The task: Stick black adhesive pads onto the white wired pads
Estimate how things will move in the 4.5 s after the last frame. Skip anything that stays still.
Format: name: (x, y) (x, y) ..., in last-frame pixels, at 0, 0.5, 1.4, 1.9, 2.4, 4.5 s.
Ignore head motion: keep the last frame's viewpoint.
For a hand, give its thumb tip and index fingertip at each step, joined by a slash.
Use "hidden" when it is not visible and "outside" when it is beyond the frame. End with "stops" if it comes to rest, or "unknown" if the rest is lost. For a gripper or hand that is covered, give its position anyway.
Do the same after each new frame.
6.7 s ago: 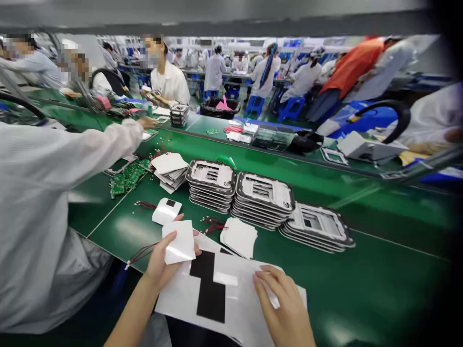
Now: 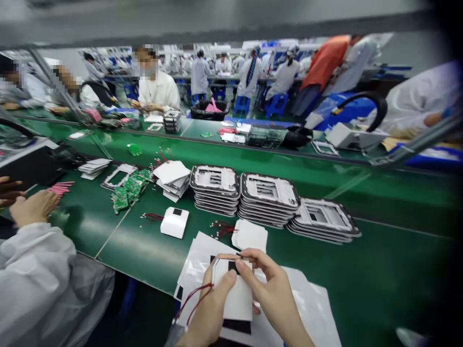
white wired pad: (233, 289) (237, 264) (173, 224) stops
white wired pad: hidden (219, 299) (170, 273) (178, 265) (217, 266) (231, 269)
black adhesive pad: (234, 267) (241, 256) (177, 211) stops
left hand: (232, 265)/(232, 253) (223, 289)/(221, 256) (167, 267)/(172, 246) (173, 264)/(183, 238) (217, 271)/(215, 242) (236, 267)/(228, 244)
right hand: (238, 258)/(237, 257) (237, 259)/(237, 258) (171, 211)/(171, 211) unknown

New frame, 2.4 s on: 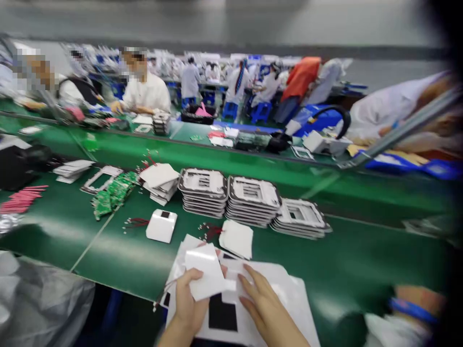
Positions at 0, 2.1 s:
white wired pad: (205, 271) (218, 272)
left hand: (205, 276)/(204, 246) (223, 271)/(216, 248)
right hand: (247, 299)/(236, 280) (263, 300)/(267, 296)

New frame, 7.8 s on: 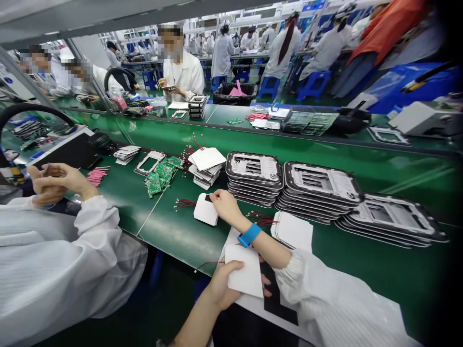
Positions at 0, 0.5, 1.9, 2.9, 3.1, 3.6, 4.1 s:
white wired pad: (244, 270) (200, 246) (271, 272) (313, 306) (315, 312) (315, 318) (310, 318)
black adhesive pad: (209, 198) (209, 198) (219, 198) stops
black adhesive pad: hidden hidden hidden (379, 325) (352, 316) (328, 307) (322, 302)
glossy backing sheet with black pads: (293, 304) (293, 304) (307, 303) (306, 285) stops
left hand: (245, 265)/(261, 264) (200, 245)/(197, 224) (277, 268)/(260, 240) (320, 311)/(313, 276) (315, 311)/(308, 280) (317, 310)/(313, 290) (314, 302)/(307, 293)
right hand: (210, 196)/(213, 197) (213, 195)/(215, 196) (313, 329)/(302, 308) (391, 325)/(397, 329) (368, 315)/(386, 282) (345, 301)/(379, 305) (339, 302)/(379, 306)

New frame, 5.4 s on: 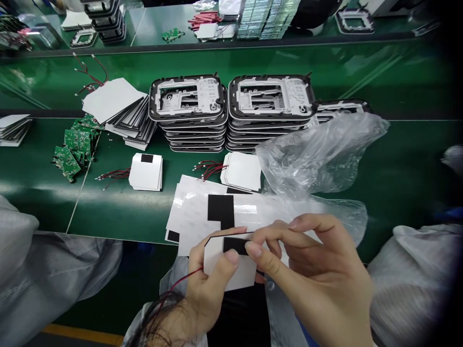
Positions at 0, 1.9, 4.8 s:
white wired pad: (230, 262) (241, 263) (147, 179)
right hand: (252, 241)/(291, 234) (241, 232)/(240, 232) unknown

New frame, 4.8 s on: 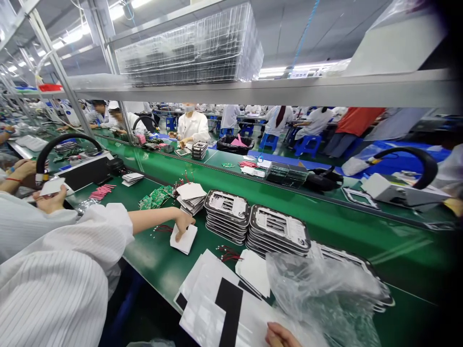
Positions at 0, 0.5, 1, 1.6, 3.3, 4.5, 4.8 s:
black adhesive pad: hidden hidden hidden hidden (217, 167) (214, 155) (214, 155)
stack of white wired pads with black patches: (184, 238) (196, 230) (196, 234) (250, 221) (218, 173) (213, 161) (213, 161)
clear plastic bag: (326, 294) (326, 294) (326, 294) (326, 294) hidden (312, 298) (352, 314)
left hand: (191, 234)/(193, 230) (195, 234)/(203, 225) (190, 240)/(203, 229) (232, 231)/(255, 204) (224, 242)/(241, 242) (222, 229)/(223, 222) (285, 278)/(299, 233)

